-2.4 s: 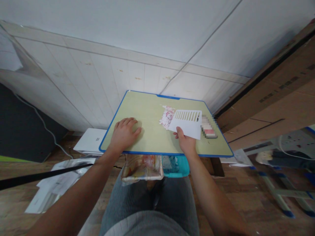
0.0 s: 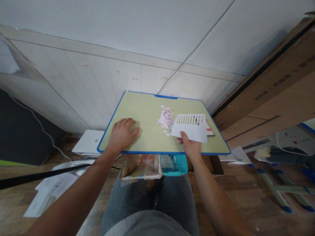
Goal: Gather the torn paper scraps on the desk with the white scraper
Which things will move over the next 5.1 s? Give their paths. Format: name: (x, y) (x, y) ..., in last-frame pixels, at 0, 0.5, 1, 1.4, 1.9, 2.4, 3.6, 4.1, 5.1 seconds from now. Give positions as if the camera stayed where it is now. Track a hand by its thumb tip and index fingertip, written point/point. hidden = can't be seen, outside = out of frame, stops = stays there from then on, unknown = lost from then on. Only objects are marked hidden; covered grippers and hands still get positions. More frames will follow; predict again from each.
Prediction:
white slotted plastic scraper: (190, 127) (189, 127) (193, 132) (197, 136) (196, 137) (192, 138) (196, 138) (195, 138) (187, 125)
right hand: (181, 130)/(181, 138) (180, 129)/(181, 137) (185, 131)/(185, 140) (187, 137)/(187, 148) (185, 141)/(188, 150) (184, 143)/(186, 147) (186, 142)/(190, 149) (186, 143)/(190, 147) (177, 129)/(179, 136)

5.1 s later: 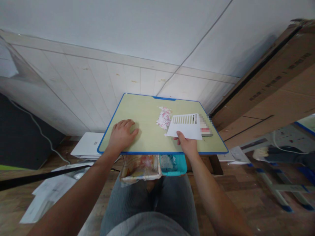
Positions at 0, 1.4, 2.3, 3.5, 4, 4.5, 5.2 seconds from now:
white slotted plastic scraper: (185, 126) (193, 136) (193, 137) (192, 134) (192, 136) stops
right hand: (176, 129)/(177, 137) (184, 141)/(188, 146) (185, 141)/(190, 145) (183, 138)/(186, 145) (183, 141)/(186, 148) stops

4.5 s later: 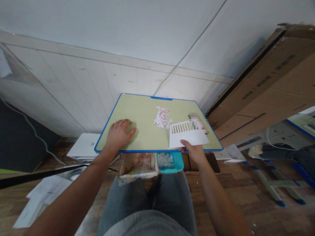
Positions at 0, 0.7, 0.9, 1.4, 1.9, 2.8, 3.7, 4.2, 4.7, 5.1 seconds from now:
white slotted plastic scraper: (187, 134) (189, 134) (188, 134) (188, 135) (196, 125) (195, 125) (191, 130) (190, 135) (189, 136) (193, 130)
right hand: (179, 139)/(182, 147) (180, 139)/(183, 146) (180, 140)/(183, 145) (180, 141)/(184, 144) (185, 125)/(187, 129) (185, 125)/(186, 130) (182, 134)/(185, 140) (181, 139)/(184, 145) (181, 141)/(184, 144) (184, 135)/(187, 137)

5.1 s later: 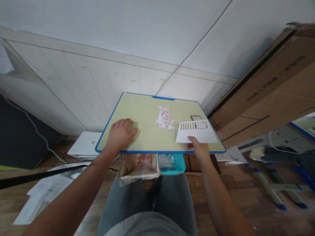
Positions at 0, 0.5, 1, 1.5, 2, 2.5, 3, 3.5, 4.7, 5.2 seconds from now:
white slotted plastic scraper: (195, 132) (191, 121) (194, 123) (196, 124) (197, 126) (196, 133) (176, 135) (171, 133) (168, 136) (188, 124)
left hand: (135, 128)/(133, 123) (135, 128)/(133, 124) (135, 128)/(134, 124) (135, 128)/(134, 124) (135, 128)/(134, 123) (135, 128)/(134, 124) (133, 127)/(134, 124) (132, 127)/(134, 123) (132, 127)/(133, 123) (137, 118)/(137, 115)
right hand: (187, 136)/(189, 138) (182, 122)/(183, 126) (185, 124)/(187, 127) (186, 124)/(187, 128) (187, 128)/(188, 132) (184, 135)/(186, 143) (165, 139)/(168, 150) (160, 138)/(163, 144) (157, 142)/(160, 147) (177, 127)/(178, 131)

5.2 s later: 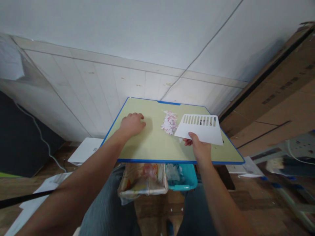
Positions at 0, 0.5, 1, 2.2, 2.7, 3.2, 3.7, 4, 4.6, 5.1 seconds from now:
white slotted plastic scraper: (200, 129) (205, 130) (210, 132) (203, 140) (204, 141) (206, 132) (204, 135) (203, 136) (202, 138) (201, 139)
left hand: (143, 123)/(142, 119) (149, 118)/(150, 115) (149, 123)/(147, 118) stops
right hand: (187, 132)/(188, 136) (193, 135)/(194, 141) (197, 136)/(197, 144) (191, 145)/(196, 156) (193, 148)/(198, 157) (194, 137)/(195, 144) (194, 141)/(199, 151) (192, 142)/(198, 152) (193, 144)/(198, 150) (195, 144)/(199, 149)

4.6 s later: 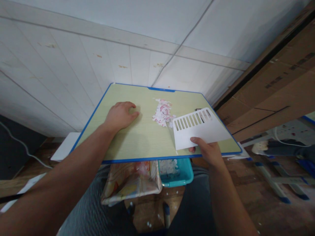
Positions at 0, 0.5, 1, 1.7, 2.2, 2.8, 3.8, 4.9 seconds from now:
white slotted plastic scraper: (199, 130) (198, 131) (201, 118) (191, 127) (177, 129) (176, 130) (198, 126) (197, 120)
right hand: (189, 137)/(194, 143) (191, 138)/(195, 142) (187, 122)/(189, 128) (179, 135)/(181, 144) (164, 139)/(167, 152) (163, 140)/(167, 152) (184, 132)/(187, 138) (184, 125)/(186, 133)

